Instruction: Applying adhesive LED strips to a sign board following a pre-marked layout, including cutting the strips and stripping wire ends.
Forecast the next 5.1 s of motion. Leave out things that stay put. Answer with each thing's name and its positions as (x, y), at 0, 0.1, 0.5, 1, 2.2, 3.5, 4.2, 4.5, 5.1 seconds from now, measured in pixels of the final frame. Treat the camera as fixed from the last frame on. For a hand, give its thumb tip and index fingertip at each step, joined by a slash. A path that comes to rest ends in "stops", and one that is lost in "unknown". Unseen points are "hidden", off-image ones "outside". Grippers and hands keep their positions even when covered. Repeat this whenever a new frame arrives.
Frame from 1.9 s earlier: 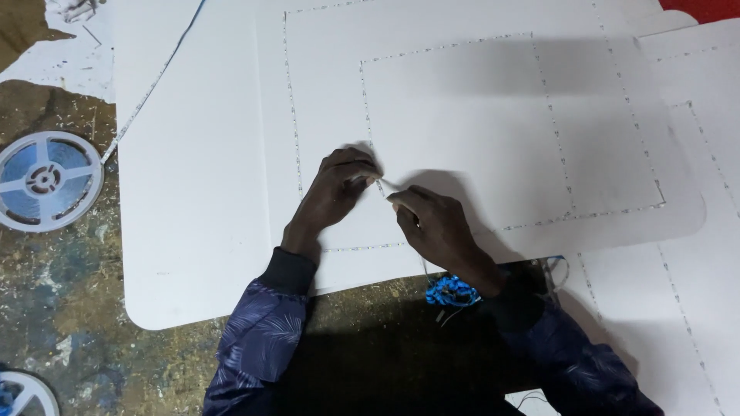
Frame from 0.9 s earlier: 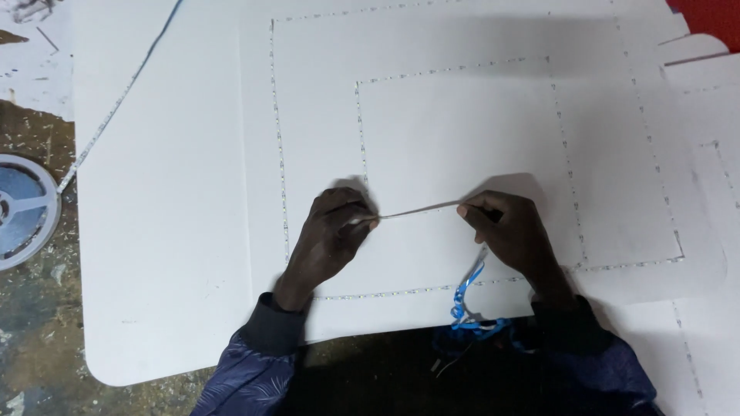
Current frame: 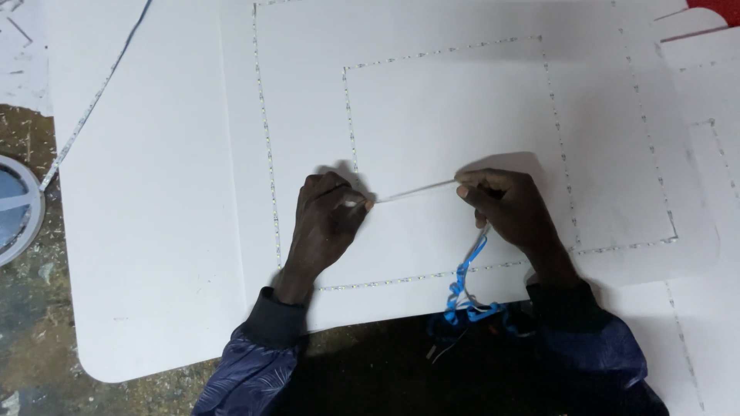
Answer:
LED strip with blue backing: (451, 183) (454, 182) (463, 190) (465, 193) (479, 203) (524, 201) (541, 269) (548, 240) (491, 260)
white rounded sign board: (453, 132) (453, 132) (453, 132) (453, 132) (453, 132) (453, 132) (462, 155) (420, 125) (426, 135)
left hand: (370, 204)/(365, 207) (372, 202)/(364, 206) (371, 200)/(363, 205) (373, 198)/(359, 192) (452, 222)/(459, 197) (479, 209)/(468, 193) (445, 299)/(472, 270) (337, 269)/(378, 229) (377, 274)/(393, 239)
right hand: (464, 191)/(458, 184) (466, 188)/(461, 180) (475, 186)/(471, 184) (472, 189)/(470, 190) (471, 191)/(470, 190) (523, 218)/(514, 197) (551, 307)/(556, 256) (588, 273)/(588, 242) (530, 309)/(526, 281)

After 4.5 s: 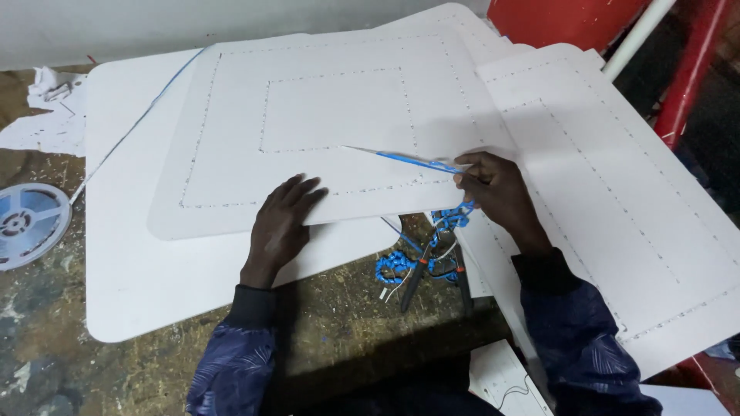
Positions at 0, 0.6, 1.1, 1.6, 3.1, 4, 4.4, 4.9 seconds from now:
LED strip with blue backing: (430, 165) (406, 198) (407, 207) (425, 195) (447, 150) (416, 143) (411, 144) (379, 169)
white rounded sign board: (338, 114) (335, 109) (341, 109) (341, 109) (341, 109) (334, 108) (334, 113) (337, 139)
left hand: (298, 231)/(323, 193) (328, 228)/(334, 195) (436, 257)/(438, 224) (377, 260)/(390, 240) (360, 249)/(358, 266) (368, 230)/(356, 178) (349, 225)/(365, 194) (323, 191)/(333, 180)
right hand: (459, 179)/(456, 162) (439, 225)/(435, 210) (437, 221)/(431, 211) (444, 215)/(442, 202) (468, 153)/(458, 138) (364, 156)/(365, 148) (365, 151)/(364, 150) (364, 169)/(361, 173)

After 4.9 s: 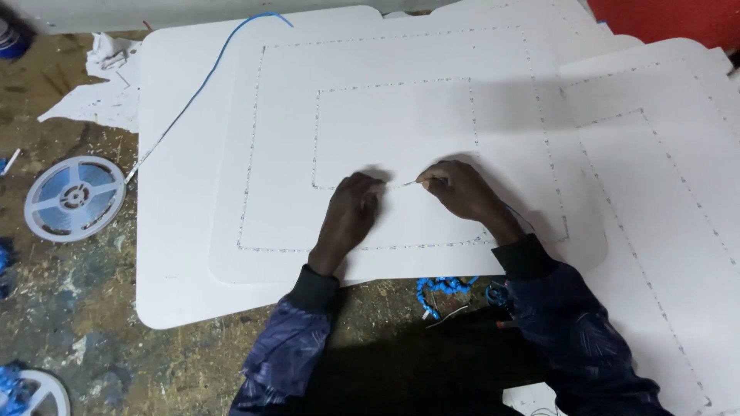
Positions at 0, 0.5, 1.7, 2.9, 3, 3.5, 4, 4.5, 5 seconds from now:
LED strip with blue backing: (439, 179) (437, 177) (421, 181) (401, 166) (401, 162) (427, 142) (427, 129) (412, 130) (413, 129)
left hand: (374, 197)/(387, 185) (389, 191)/(394, 188) (390, 192)/(390, 191) (388, 189)/(397, 186) (388, 188)/(397, 186) (390, 190)/(396, 192) stops
right hand: (423, 179)/(417, 181) (424, 178)/(417, 182) (409, 188)/(404, 185) (392, 177)/(388, 167) (397, 171)/(392, 166) (408, 140)/(408, 152) (411, 132)/(409, 136) (406, 130)/(400, 125) (405, 131)/(401, 125)

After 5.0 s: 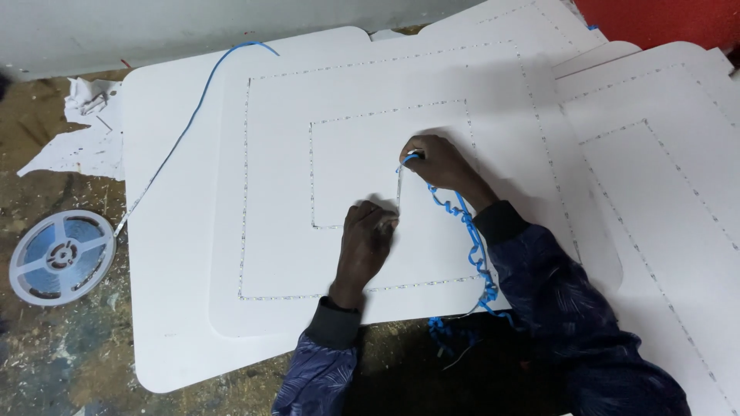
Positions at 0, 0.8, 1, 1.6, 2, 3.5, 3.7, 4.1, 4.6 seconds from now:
LED strip with blue backing: (413, 157) (411, 164) (410, 168) (405, 164) (405, 165) (402, 166) (404, 164) (399, 165) (406, 167)
left hand: (397, 224)/(400, 221) (395, 225)/(399, 224) (395, 226)/(401, 225) (396, 228)/(400, 227) (398, 227)/(400, 228) (396, 210)/(402, 203) (396, 210)/(400, 194) stops
right hand: (404, 159)/(399, 151) (398, 166)/(394, 166) (393, 171)/(390, 170) (389, 165)/(386, 158) (397, 163)/(392, 157) (394, 160)/(391, 146) (392, 159)/(392, 149) (389, 155)/(394, 153) (402, 172)/(391, 146)

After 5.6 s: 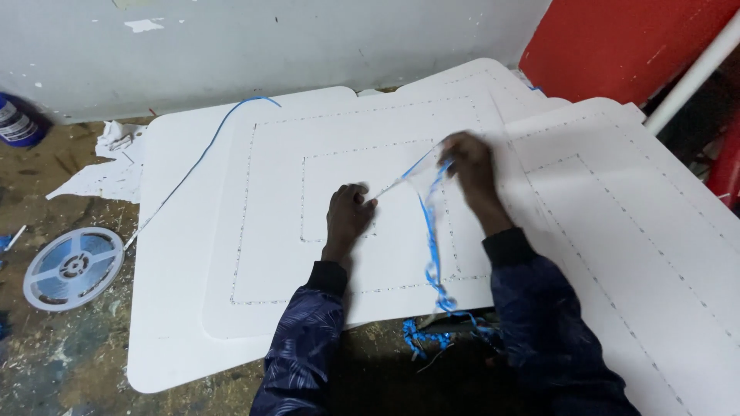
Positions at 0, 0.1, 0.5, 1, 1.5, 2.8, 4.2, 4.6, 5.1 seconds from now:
LED strip with blue backing: (430, 162) (476, 157) (435, 196) (419, 200) (401, 188) (390, 163) stops
left hand: (375, 201)/(366, 194) (371, 202)/(368, 191) (381, 190)/(383, 180) (379, 175)/(375, 176) (371, 167)/(370, 163) (373, 153)/(359, 158) (361, 152)/(363, 135) (362, 156)/(363, 141) (352, 183)/(347, 162)
right hand: (449, 150)/(443, 145) (575, 107)/(574, 108) (456, 193)/(463, 167) (363, 221)/(364, 207) (386, 225)/(381, 202) (347, 219)/(359, 189) (346, 190)/(356, 165) (349, 187)/(357, 165) (355, 205)/(362, 180)

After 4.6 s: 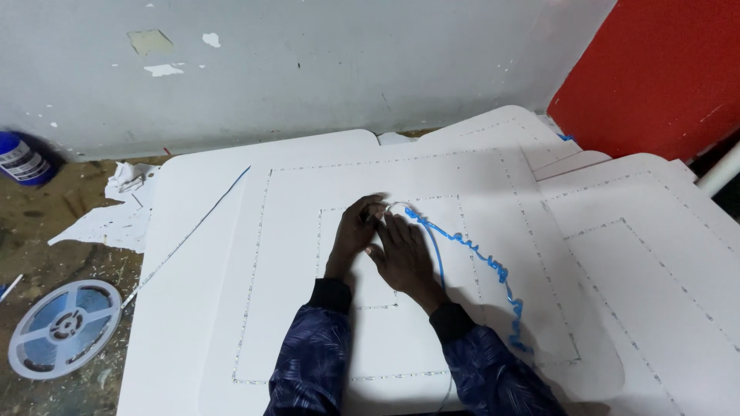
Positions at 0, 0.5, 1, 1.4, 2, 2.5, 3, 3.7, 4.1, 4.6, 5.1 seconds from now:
metal snips with black and orange handles: outside outside outside outside (508, 370) (465, 378) (463, 394) (457, 375) (449, 375) (382, 323) (414, 334)
left hand: (382, 214)/(384, 197) (371, 245)/(367, 220) (394, 333)/(397, 316) outside outside/(482, 380) (446, 411)/(452, 382) (434, 414)/(449, 382) (420, 393)/(414, 379) (443, 413)/(418, 397) (408, 384)/(393, 357) (447, 379)/(438, 364)
right hand: (368, 249)/(377, 223) (373, 267)/(381, 238) (420, 336)/(417, 305) (492, 366)/(483, 346) outside/(537, 393) (488, 371)/(484, 367) (573, 350)/(566, 339) (553, 347)/(526, 329) (551, 342)/(517, 327) (590, 366)/(571, 353) (463, 406)/(458, 357)

